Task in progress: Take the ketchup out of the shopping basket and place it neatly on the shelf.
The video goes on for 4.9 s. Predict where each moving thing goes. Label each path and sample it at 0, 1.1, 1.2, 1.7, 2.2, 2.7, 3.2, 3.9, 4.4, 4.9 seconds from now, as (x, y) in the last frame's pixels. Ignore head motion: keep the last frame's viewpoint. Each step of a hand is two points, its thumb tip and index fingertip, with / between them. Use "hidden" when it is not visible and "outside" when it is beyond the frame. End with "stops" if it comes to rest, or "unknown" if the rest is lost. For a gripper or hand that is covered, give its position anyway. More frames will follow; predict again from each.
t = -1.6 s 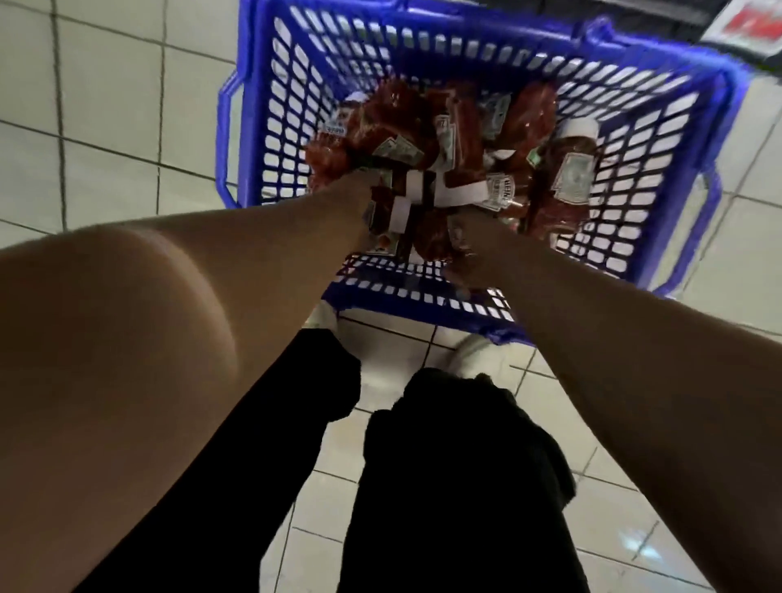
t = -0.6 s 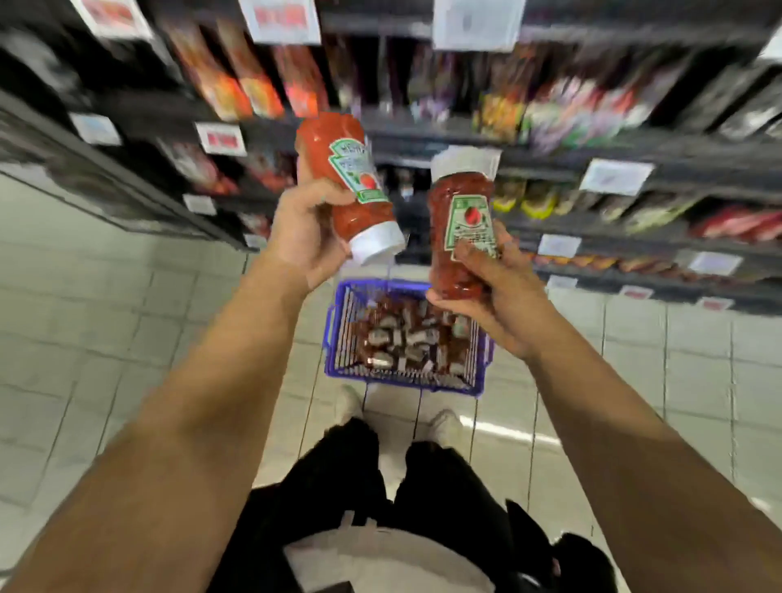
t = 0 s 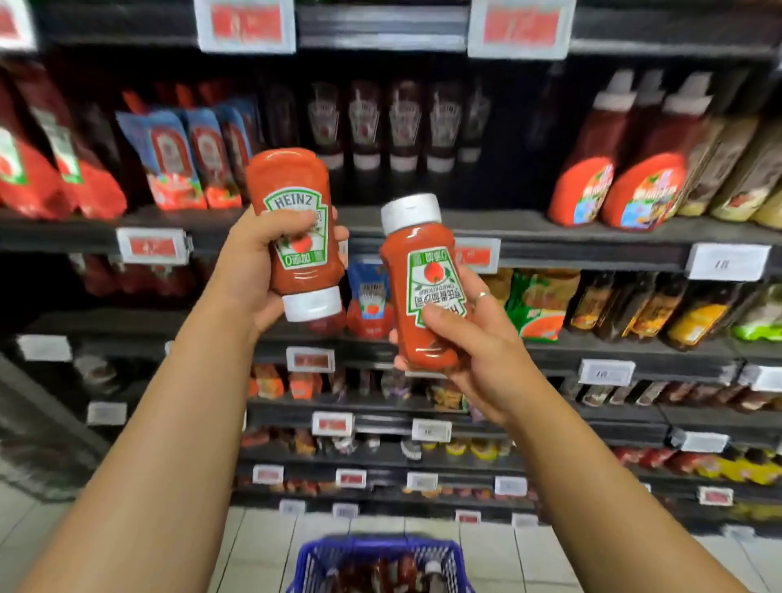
Heinz ketchup bottle with white cap: (297, 232) (377, 149) (376, 148) (375, 146) (361, 147) (316, 141) (319, 134) (313, 138) stops
Heinz ketchup bottle with white cap: (424, 284) (475, 152) (484, 148) (489, 137) stops
left hand: (317, 225)/(328, 212) (395, 141)/(387, 115) (392, 145)/(381, 115) (389, 140)/(372, 118) (362, 151)/(355, 129) (326, 168)/(303, 135) (322, 161)/(296, 138) (298, 254)/(302, 247) outside outside/(347, 590)
right hand: (420, 318)/(427, 270) (462, 121)/(479, 108) (470, 118)/(494, 107) (480, 105)/(496, 112) (347, 133)/(361, 118) (309, 133)/(326, 123) (337, 160)/(352, 138) (452, 283)/(448, 265) (457, 590)/(459, 578) outside

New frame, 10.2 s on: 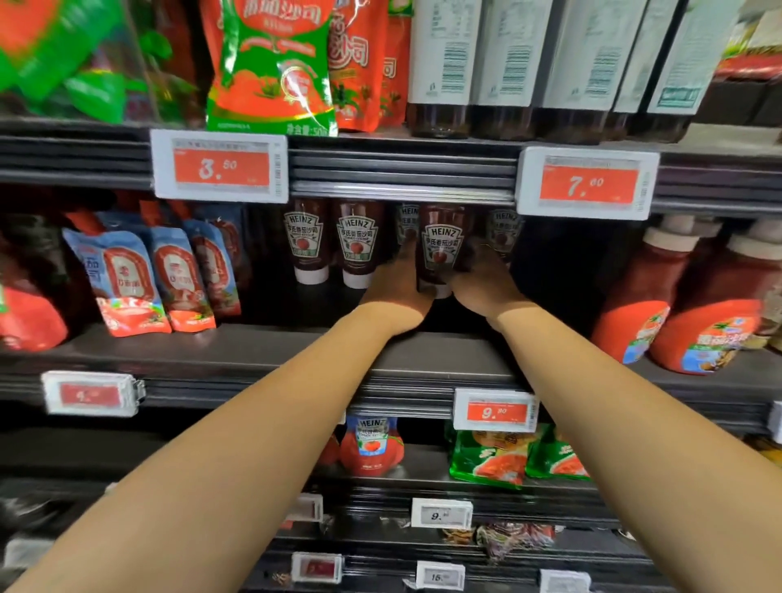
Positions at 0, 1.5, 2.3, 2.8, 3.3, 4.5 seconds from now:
Heinz ketchup bottle with white cap: (441, 248) (412, 246) stops
Heinz ketchup bottle with white cap: hidden hidden hidden outside outside (331, 516)
Heinz ketchup bottle with white cap: hidden hidden hidden outside outside (548, 540)
left hand: (431, 285)/(417, 236) (293, 325)/(295, 311) outside outside outside (355, 526)/(369, 398)
right hand: (433, 265)/(446, 246) (438, 319)/(446, 302) outside outside outside (582, 466)/(497, 447)

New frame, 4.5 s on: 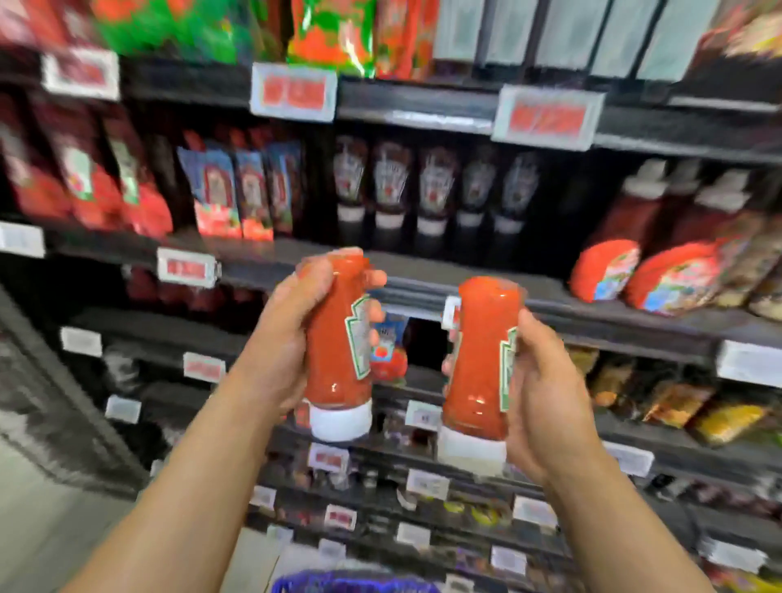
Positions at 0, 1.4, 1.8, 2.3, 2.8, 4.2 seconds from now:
Heinz ketchup bottle with white cap: (338, 346) (402, 219) (448, 206) (480, 215) (483, 208) (478, 202)
Heinz ketchup bottle with white cap: (481, 370) (531, 206) (529, 210) (529, 210) (526, 201) (539, 202)
left hand: (345, 276)/(371, 260) (409, 249)/(400, 214) (434, 237)/(425, 217) (413, 209)/(395, 207) (383, 205)/(329, 177) (478, 198)/(480, 154)
right hand: (510, 318)/(461, 318) (488, 234)/(535, 220) (425, 217)/(463, 201) (475, 215)/(507, 195) (478, 204)/(497, 189) (513, 210)/(580, 193)

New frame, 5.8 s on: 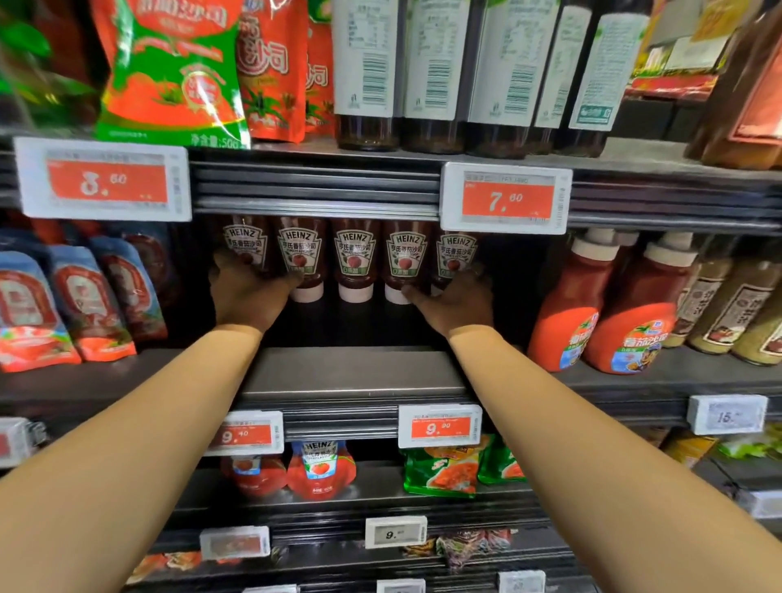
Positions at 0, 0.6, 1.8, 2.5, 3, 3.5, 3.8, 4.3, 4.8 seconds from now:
Heinz ketchup bottle with white cap: hidden hidden outside outside outside outside (298, 574) (248, 336) (262, 299)
Heinz ketchup bottle with white cap: hidden hidden outside outside outside outside outside (397, 338) (373, 299)
left hand: (302, 272)/(234, 252) (292, 282)/(219, 260) outside outside outside outside outside/(269, 551) (195, 349)/(227, 311) (245, 355)/(222, 251)
right hand: (404, 287)/(464, 269) (427, 305)/(474, 285) outside outside outside outside (477, 587)/(470, 511) (393, 335)/(358, 326) (377, 285)/(362, 300)

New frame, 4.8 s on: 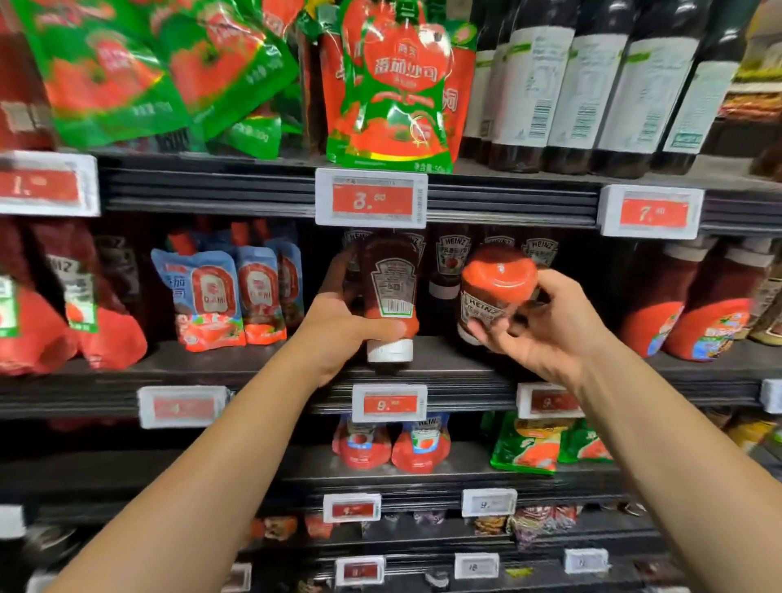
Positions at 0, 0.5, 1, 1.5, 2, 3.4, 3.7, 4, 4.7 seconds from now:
Heinz ketchup bottle with white cap: (391, 293) (398, 287) (393, 285) (384, 285) (374, 283) (375, 286) (356, 276) (354, 270) (361, 274)
Heinz ketchup bottle with white cap: (494, 293) (479, 282) (456, 306) (471, 306) (505, 280) stops
left hand: (407, 336)/(375, 252) (416, 331)/(368, 234) (405, 331)/(364, 236) (404, 317)/(366, 258) (392, 311)/(362, 267) (387, 321)/(361, 285) (368, 305)/(344, 278) (368, 294)/(342, 276) (482, 314)/(459, 316)
right hand: (507, 281)/(486, 294) (499, 247)/(484, 273) (457, 315)/(471, 306) (458, 339)/(454, 284) (513, 257)/(504, 252) (383, 299)/(376, 278) (358, 289)/(367, 272) (358, 282)/(366, 265) (504, 310)/(516, 288)

